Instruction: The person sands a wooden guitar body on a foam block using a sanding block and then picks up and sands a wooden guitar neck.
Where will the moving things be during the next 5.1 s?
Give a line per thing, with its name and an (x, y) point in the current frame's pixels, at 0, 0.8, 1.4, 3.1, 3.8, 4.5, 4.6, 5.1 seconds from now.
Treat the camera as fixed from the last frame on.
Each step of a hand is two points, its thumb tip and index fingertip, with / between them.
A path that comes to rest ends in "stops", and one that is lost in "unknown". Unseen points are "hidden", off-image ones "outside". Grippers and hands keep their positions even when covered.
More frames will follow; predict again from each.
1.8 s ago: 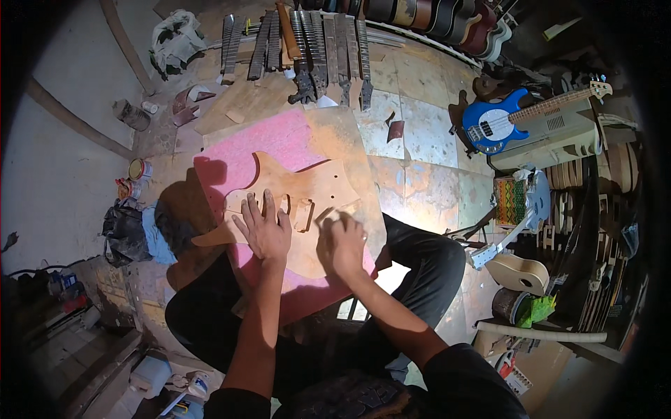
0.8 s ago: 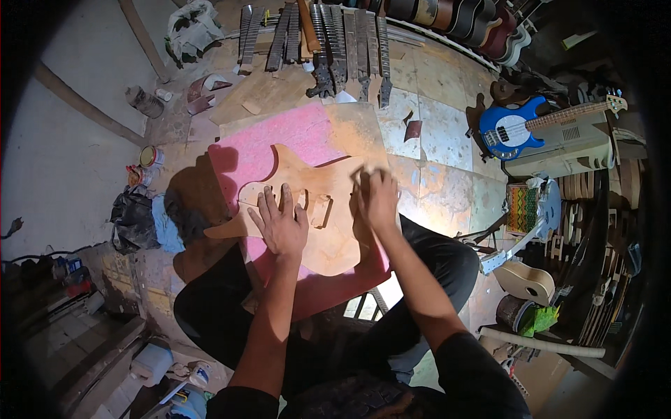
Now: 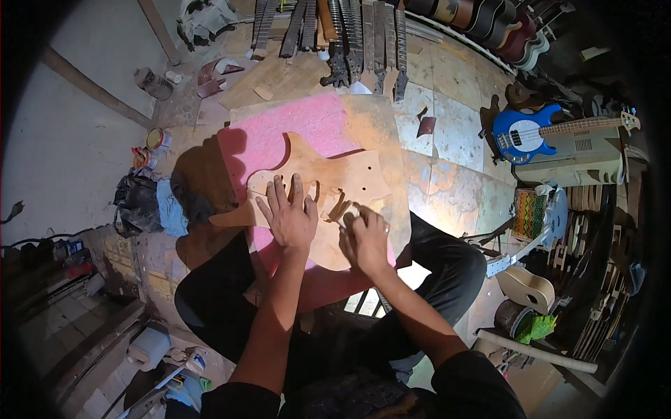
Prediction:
sanding block: (358, 218) (368, 167) (357, 208) (434, 173) (426, 172) (431, 173) (428, 171) (430, 193)
left hand: (307, 201)/(296, 175) (309, 197)/(298, 171) (306, 199)/(295, 174) (361, 152)/(368, 123) (353, 189)/(358, 158) (382, 201)/(385, 167) (370, 163)/(364, 133) (394, 220)/(388, 211)
right hand: (346, 231)/(348, 214) (359, 180)/(364, 166) (347, 220)/(351, 205) (424, 176)/(435, 167) (417, 179)/(429, 169) (425, 180)/(436, 171) (422, 179)/(433, 171) (444, 179)/(430, 166)

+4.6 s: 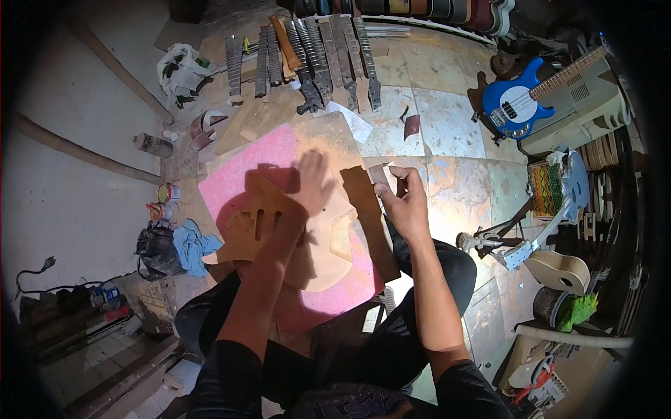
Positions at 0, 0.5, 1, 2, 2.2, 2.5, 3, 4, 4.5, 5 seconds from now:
unfinished wooden guitar body: (292, 226) (292, 226) (292, 226) (295, 226) (301, 222) (302, 221) (302, 216) stops
sanding block: (384, 177) (384, 201) (342, 273) (358, 254) (375, 200) (364, 215) (390, 226) (368, 213) (372, 213) (358, 236)
left hand: (334, 183)/(322, 156) (363, 234)/(358, 226) (334, 266)/(330, 244) (283, 248)/(255, 237) (260, 245)/(247, 252) (257, 233)/(249, 235) (288, 214)/(250, 198) (310, 249)/(264, 197) stops
right hand: (378, 188)/(391, 175) (393, 183)/(378, 173) (352, 247)/(331, 246) (345, 231)/(341, 220) (366, 184)/(371, 177) (354, 199)/(362, 193) (380, 224)/(391, 215) (362, 219)/(361, 200) (366, 222)/(366, 205) (355, 231)/(357, 216)

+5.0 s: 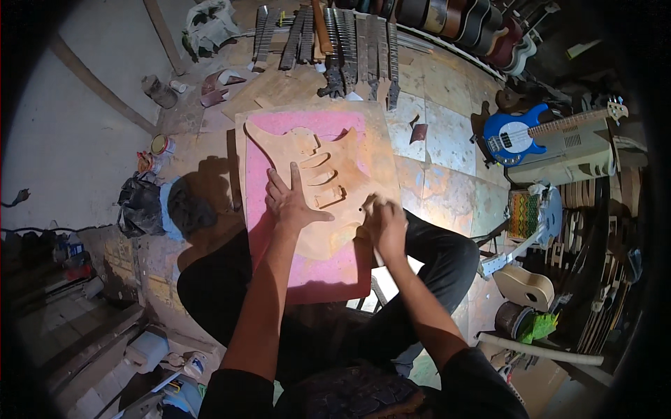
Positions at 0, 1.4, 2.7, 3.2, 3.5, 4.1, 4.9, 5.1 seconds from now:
sanding block: (376, 215) (355, 208) (355, 205) (352, 190) (356, 206) (355, 177) (358, 201) (362, 161)
right hand: (374, 210)/(379, 196) (350, 212)/(347, 195) (351, 210)/(349, 196) (351, 197)/(348, 183) (351, 211)/(349, 200) (349, 188)/(347, 175) (359, 205)/(355, 193) (356, 176)/(355, 165)

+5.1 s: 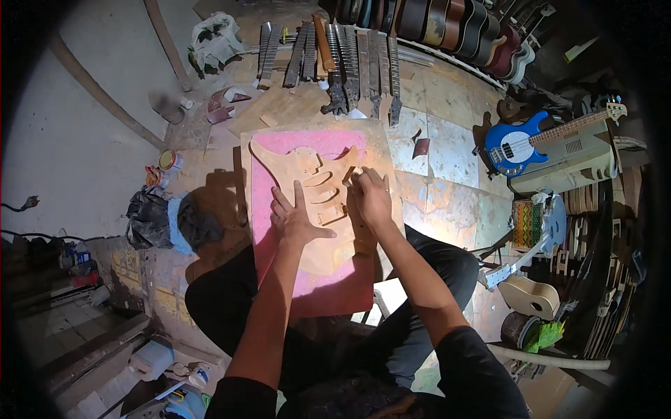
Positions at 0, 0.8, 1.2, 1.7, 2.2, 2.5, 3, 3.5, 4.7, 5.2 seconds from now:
unfinished wooden guitar body: (326, 207) (324, 207) (319, 207) (317, 215) (318, 217) (319, 218) (319, 218) (319, 218) (315, 219) hidden
sanding block: (361, 179) (361, 179) (383, 209) (347, 266) (371, 218) (376, 225) (387, 209) (380, 221) (377, 230) (385, 212)
left hand: (329, 239)/(291, 182) (328, 239)/(290, 183) (300, 215)/(279, 200) (303, 212)/(282, 176) unknown
right hand: (355, 194)/(354, 183) (360, 192)/(358, 179) (382, 200)/(380, 196) (344, 268)/(355, 256) (360, 228)/(362, 212) (363, 225)/(367, 211) (374, 215)/(381, 201) (366, 218)/(373, 203) (368, 223)/(374, 207) (373, 215)/(384, 202)

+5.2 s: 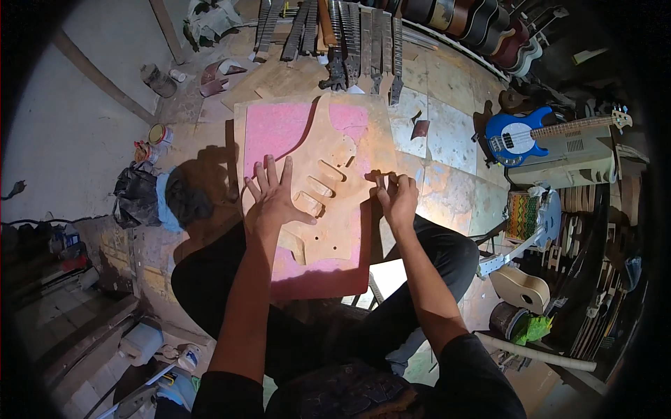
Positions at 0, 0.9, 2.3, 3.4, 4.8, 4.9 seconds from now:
sanding block: (386, 192) (369, 201) (345, 215) (346, 182) (324, 182) (337, 202)
right hand: (373, 194)/(385, 181) (356, 202)/(365, 183) (334, 223)/(339, 201) (345, 189)/(350, 169) (331, 210)/(323, 196) (338, 219)/(329, 205)

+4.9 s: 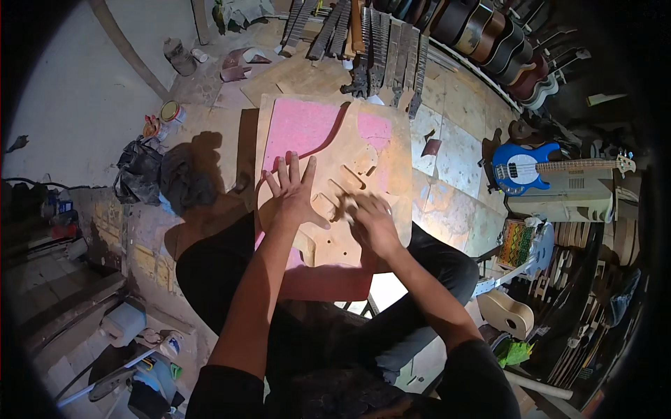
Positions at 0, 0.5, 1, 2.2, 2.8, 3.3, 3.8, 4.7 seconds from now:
sanding block: (355, 208) (356, 213) (357, 220) (336, 185) (347, 209) (355, 220) (361, 228) (363, 229)
right hand: (353, 225)/(348, 210) (358, 232)/(351, 220) (359, 232)/(351, 219) (339, 208)/(333, 193) (351, 228)/(345, 215) (353, 234)/(349, 221) (358, 236)/(355, 223) (357, 233)/(356, 219)

